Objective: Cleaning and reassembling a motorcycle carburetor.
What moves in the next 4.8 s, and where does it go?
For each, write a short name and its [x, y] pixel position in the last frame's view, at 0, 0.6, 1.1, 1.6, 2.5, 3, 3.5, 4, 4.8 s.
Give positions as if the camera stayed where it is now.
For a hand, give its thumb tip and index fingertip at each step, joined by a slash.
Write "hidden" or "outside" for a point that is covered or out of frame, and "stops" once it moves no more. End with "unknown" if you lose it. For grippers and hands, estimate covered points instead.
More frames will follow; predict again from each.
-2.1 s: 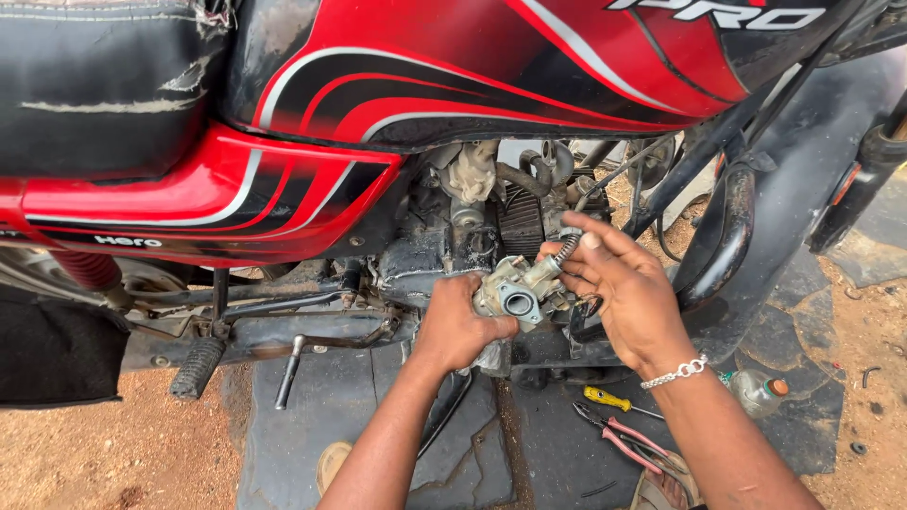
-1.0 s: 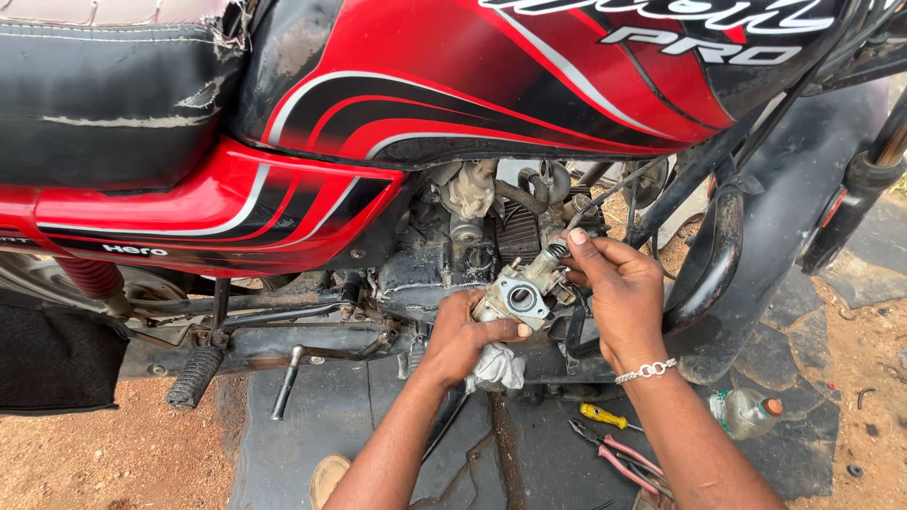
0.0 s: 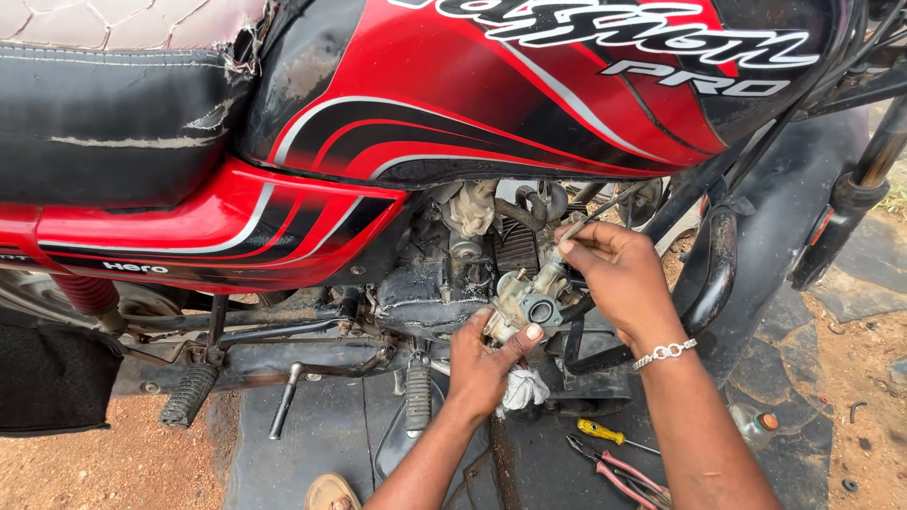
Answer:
metal carburetor: [529, 303] [538, 306] [538, 300] [536, 296] [550, 296] [542, 291] stops
throttle cable with cap and spring: [560, 251] [577, 253] [580, 252] [580, 249] [586, 239] [574, 234] [584, 236] stops
white rag: [523, 388] [532, 396] [536, 389] [522, 385] [559, 386] [558, 387] stops
left hand: [541, 331]/[523, 324] [542, 339]/[533, 312] [544, 335]/[535, 307] [541, 328]/[533, 305] [579, 327]/[543, 305] [575, 319]/[541, 305] [563, 317]/[545, 308] stops
right hand: [563, 247]/[558, 237] [582, 238]/[576, 233] [590, 241]/[584, 232] [591, 238]/[584, 225] [598, 228]/[593, 224] [594, 227]/[573, 225] [601, 230]/[574, 225] [595, 229]/[583, 218] [596, 233]/[567, 225]

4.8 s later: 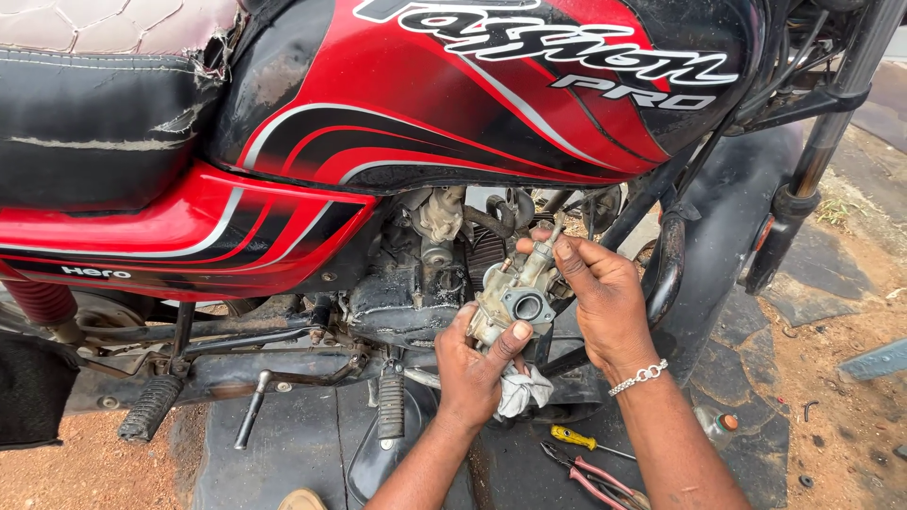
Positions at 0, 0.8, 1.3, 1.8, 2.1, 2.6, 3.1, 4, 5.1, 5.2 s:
white rag: [523, 391] [531, 390] [524, 393] [521, 391] [519, 390] [519, 388] [519, 386] hidden [494, 387] [496, 386]
left hand: [527, 325]/[514, 317] [541, 328]/[509, 321] [513, 321]/[512, 319] [520, 321]/[507, 323] [541, 327]/[492, 307] [541, 334]/[480, 298] [538, 328]/[504, 311] [546, 327]/[492, 307] [500, 305]/[507, 318] [500, 303]/[507, 318]
right hand: [559, 244]/[533, 237] [546, 247]/[537, 245] [551, 247]/[534, 244] [547, 247]/[535, 247] [543, 247]/[539, 248] [541, 248]/[541, 259] [551, 241]/[544, 260] [544, 242]/[554, 261] [558, 239]/[557, 254] [557, 239]/[557, 255]

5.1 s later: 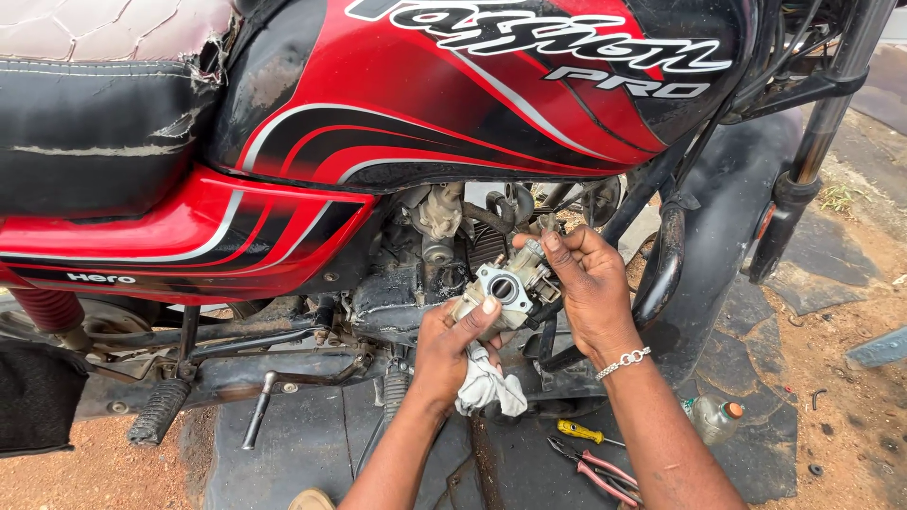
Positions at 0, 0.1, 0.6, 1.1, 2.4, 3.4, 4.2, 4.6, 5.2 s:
white rag: [490, 385] [493, 385] [481, 379] [503, 381] [491, 373] [506, 378] [506, 375] [501, 375] [495, 374]
left hand: [494, 303]/[503, 315] [494, 301]/[502, 315] [512, 317]/[478, 303] [530, 320]/[490, 303] [516, 313]/[489, 298] [523, 314]/[498, 305] [517, 313]/[500, 307] [506, 311]/[495, 304] [506, 309]/[494, 306]
right hand: [551, 234]/[551, 250] [550, 235]/[551, 251] [539, 238]/[541, 250] [544, 235]/[549, 256] [545, 239]/[547, 250] [561, 239]/[549, 240] [558, 241]/[536, 229] [558, 243]/[529, 228] [544, 253]/[525, 230]

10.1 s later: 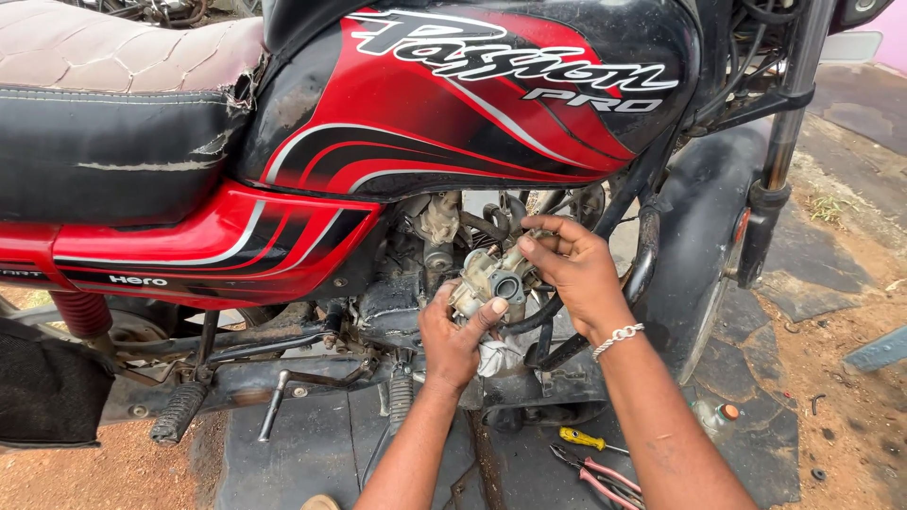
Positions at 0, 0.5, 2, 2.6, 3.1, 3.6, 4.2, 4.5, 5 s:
left hand: [500, 301]/[487, 288] [503, 302]/[490, 287] [518, 301]/[496, 284] [517, 303]/[487, 286] [525, 302]/[497, 288] [514, 311]/[502, 296] [525, 312]/[495, 296] [503, 298]/[503, 299] [479, 293]/[489, 296]
right hand: [522, 248]/[520, 218] [526, 244]/[524, 219] [534, 235]/[557, 220] [531, 233]/[549, 228] [532, 236]/[555, 231] [524, 241]/[538, 239] [528, 242]/[543, 254] [548, 313]/[567, 304] [598, 498]/[609, 452]

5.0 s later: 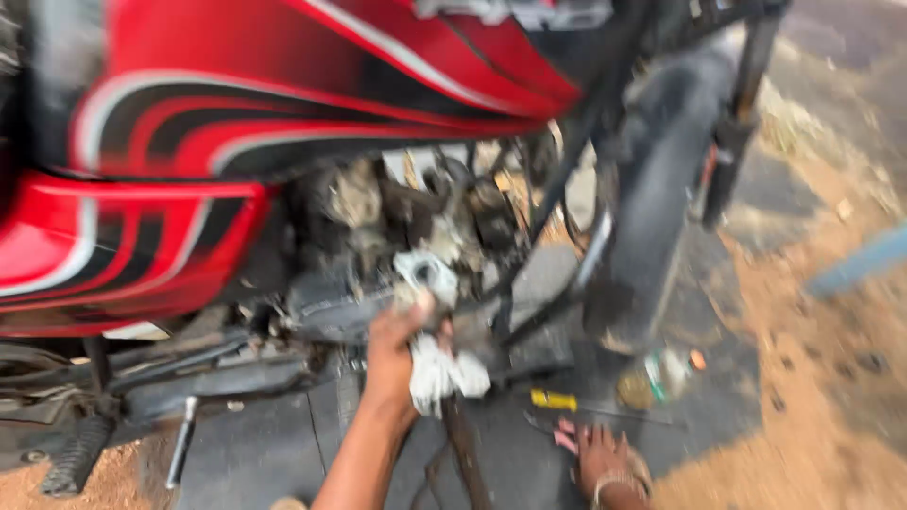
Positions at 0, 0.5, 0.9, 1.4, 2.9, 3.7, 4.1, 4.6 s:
metal carburetor: [432, 276] [420, 278] [430, 271] [443, 293] [468, 300] [472, 306] [466, 298] [458, 297]
throttle cable with cap and spring: [453, 220] [443, 227] [458, 221] [488, 252] [508, 271] [507, 276] [499, 267] [494, 264]
white rag: [446, 375] [430, 367] [411, 375] [413, 386] [425, 400] [419, 402] stops
pink-handled pliers: [570, 436] [561, 415] [585, 363] [579, 344] [569, 320] [574, 349] [568, 337] [561, 337]
left hand: [420, 291]/[434, 291] [413, 295]/[425, 298] [385, 271]/[416, 280] [415, 293]/[440, 301] [439, 302]/[462, 313] [445, 313]/[460, 335] [446, 321]/[463, 326] [447, 324]/[463, 320]
right hand: [571, 458]/[580, 412] [554, 414]/[578, 412] [639, 447]/[596, 342] [625, 417]/[585, 310] [637, 395]/[617, 381] [640, 408]/[624, 406] [641, 410]/[643, 406] [605, 395]/[634, 402]

